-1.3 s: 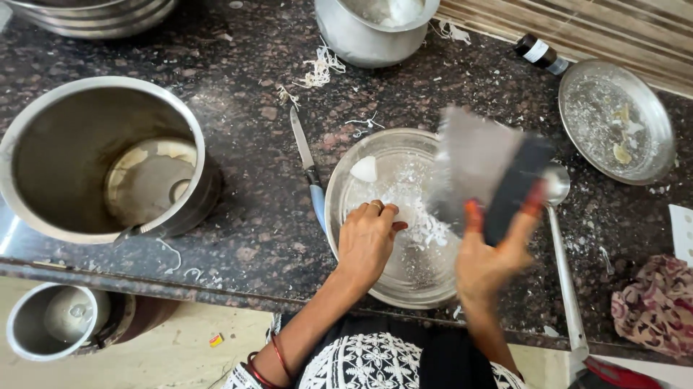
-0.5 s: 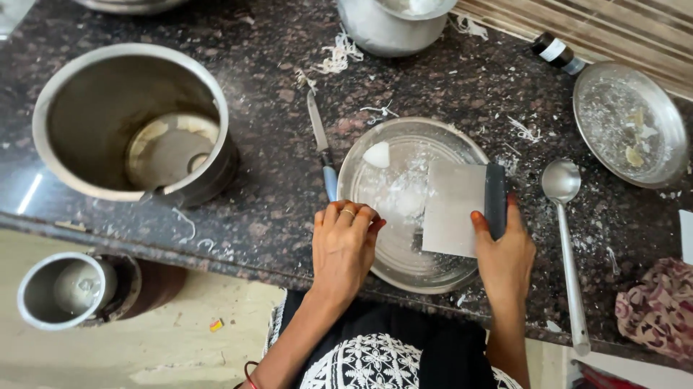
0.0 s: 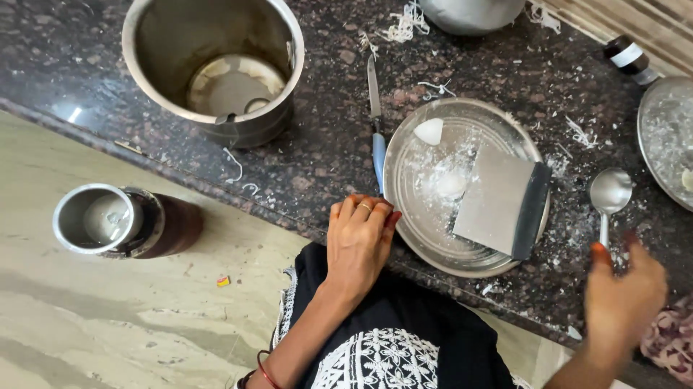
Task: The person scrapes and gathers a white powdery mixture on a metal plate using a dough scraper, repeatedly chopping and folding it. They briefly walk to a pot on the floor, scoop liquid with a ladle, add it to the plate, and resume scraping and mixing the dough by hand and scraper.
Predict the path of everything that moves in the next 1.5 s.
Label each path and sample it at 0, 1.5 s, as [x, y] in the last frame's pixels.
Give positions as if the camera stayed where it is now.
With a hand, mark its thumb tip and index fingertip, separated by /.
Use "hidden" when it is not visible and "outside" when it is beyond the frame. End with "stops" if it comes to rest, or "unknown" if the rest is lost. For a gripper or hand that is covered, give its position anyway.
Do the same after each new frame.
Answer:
long steel ladle: [605, 238] [578, 329]
left hand: [394, 217]/[389, 206] outside
right hand: [593, 250]/[618, 247] [603, 347]/[590, 313]

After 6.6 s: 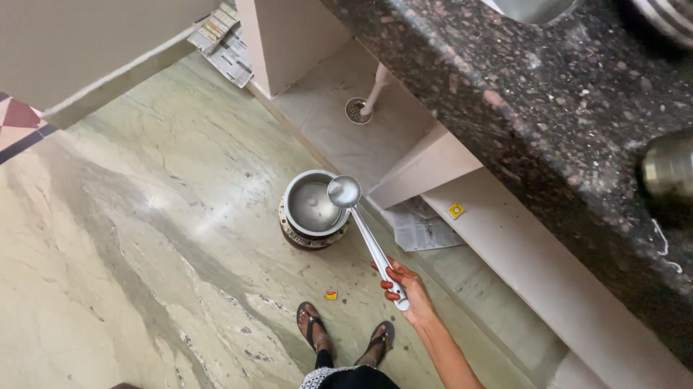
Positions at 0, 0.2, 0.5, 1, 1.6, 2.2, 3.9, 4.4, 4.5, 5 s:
long steel ladle: [368, 240] [370, 243] [350, 250] [321, 234] [326, 231] [323, 231] [630, 108] [552, 86] [518, 82] [502, 98]
small aluminium pot with flat rim: [316, 203] [316, 203] [316, 203] [316, 203] [328, 189] [329, 192] [291, 176] stops
right hand: [388, 269]/[380, 254] [394, 275]/[385, 261] [376, 281]/[367, 277] [361, 236]/[363, 233] [329, 186]/[337, 179] [341, 179]/[346, 170] unknown

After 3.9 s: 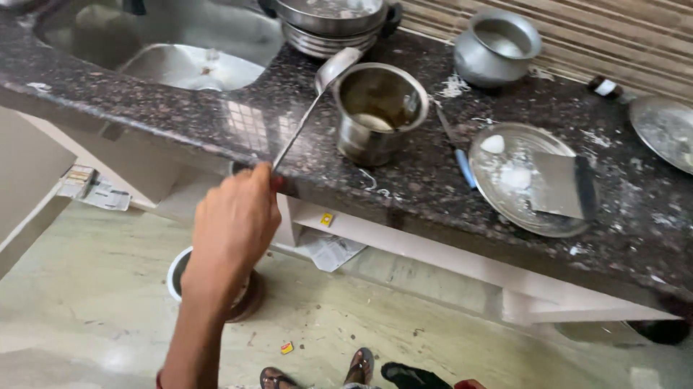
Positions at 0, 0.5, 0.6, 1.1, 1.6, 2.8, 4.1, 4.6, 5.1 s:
metal dough scraper with dark handle: [562, 185] [562, 185] [562, 185] [536, 124] [530, 135] [559, 56] [516, 73] [514, 69] [520, 67]
long steel ladle: [303, 119] [298, 113] [287, 115] [304, 112] stops
white waxy lump: [516, 177] [516, 177] [516, 177] [516, 177] [482, 150] stops
left hand: [273, 182]/[266, 186] [296, 121]/[289, 119] [287, 134]/[274, 116] [406, 123]/[401, 92] [484, 150]/[484, 136] stops

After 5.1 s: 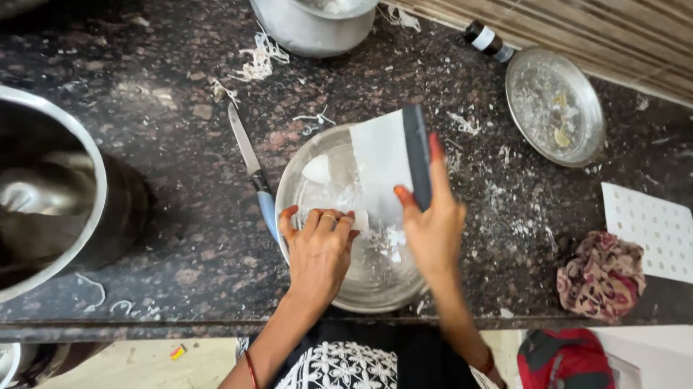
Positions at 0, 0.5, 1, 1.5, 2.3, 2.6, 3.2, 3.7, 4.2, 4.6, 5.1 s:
metal dough scraper with dark handle: [391, 164] [390, 165] [402, 164] [442, 175] [428, 169] [419, 173] [451, 164] [457, 165] [443, 169] [468, 163] [527, 185]
left hand: [353, 235]/[350, 220] [352, 233]/[349, 220] [353, 233]/[350, 219] [355, 238]/[355, 216] [362, 233]/[354, 222] [362, 235]/[355, 223] [360, 233]/[353, 221] [360, 232]/[352, 221] [360, 233]/[352, 221] [359, 232]/[351, 221] [352, 239]/[365, 211]
right hand: [399, 193]/[438, 142] [399, 190]/[434, 140] [409, 184]/[450, 133] [437, 200]/[488, 152] [424, 208]/[466, 157] [424, 199]/[463, 150] [436, 201]/[474, 163] [443, 198]/[494, 147] [438, 202]/[493, 152] [451, 196]/[507, 149] [515, 216]/[572, 188]

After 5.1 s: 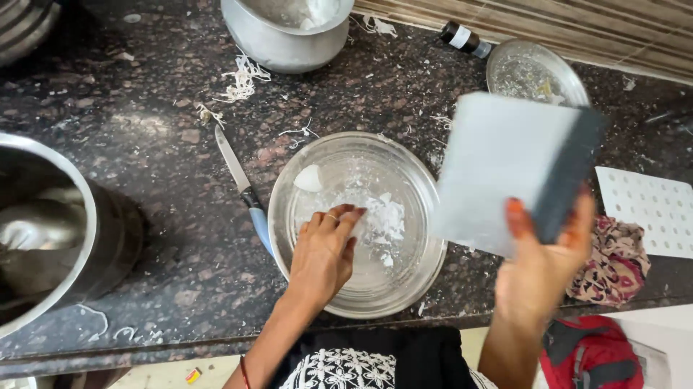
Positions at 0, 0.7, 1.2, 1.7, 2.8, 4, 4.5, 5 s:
metal dough scraper with dark handle: [514, 175] [525, 209] [494, 212] [392, 201] [454, 177] [468, 164] [436, 172] [390, 186]
left hand: [348, 243]/[358, 214] [350, 239]/[359, 220] [367, 234]/[347, 211] [360, 235]/[352, 222] [358, 236]/[350, 221] stops
right hand: [505, 208]/[560, 175] [522, 234]/[551, 213] [492, 233]/[533, 210] [405, 227]/[436, 175] [441, 209]/[492, 167] [448, 198]/[509, 150] [437, 205]/[487, 148] [395, 210]/[430, 183]

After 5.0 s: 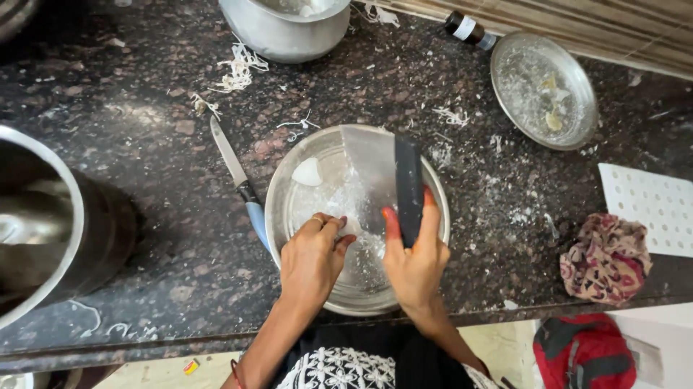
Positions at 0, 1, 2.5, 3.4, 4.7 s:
metal dough scraper with dark handle: [382, 184] [393, 190] [435, 174] [379, 184] [443, 180]
left hand: [349, 236]/[340, 222] [345, 242]/[338, 232] [350, 234]/[347, 221] [347, 234]/[341, 221] [343, 235]/[358, 218]
right hand: [387, 208]/[423, 181] [386, 229]/[401, 221] [422, 199]/[496, 153] [393, 217]/[430, 176] [424, 208]/[494, 162]

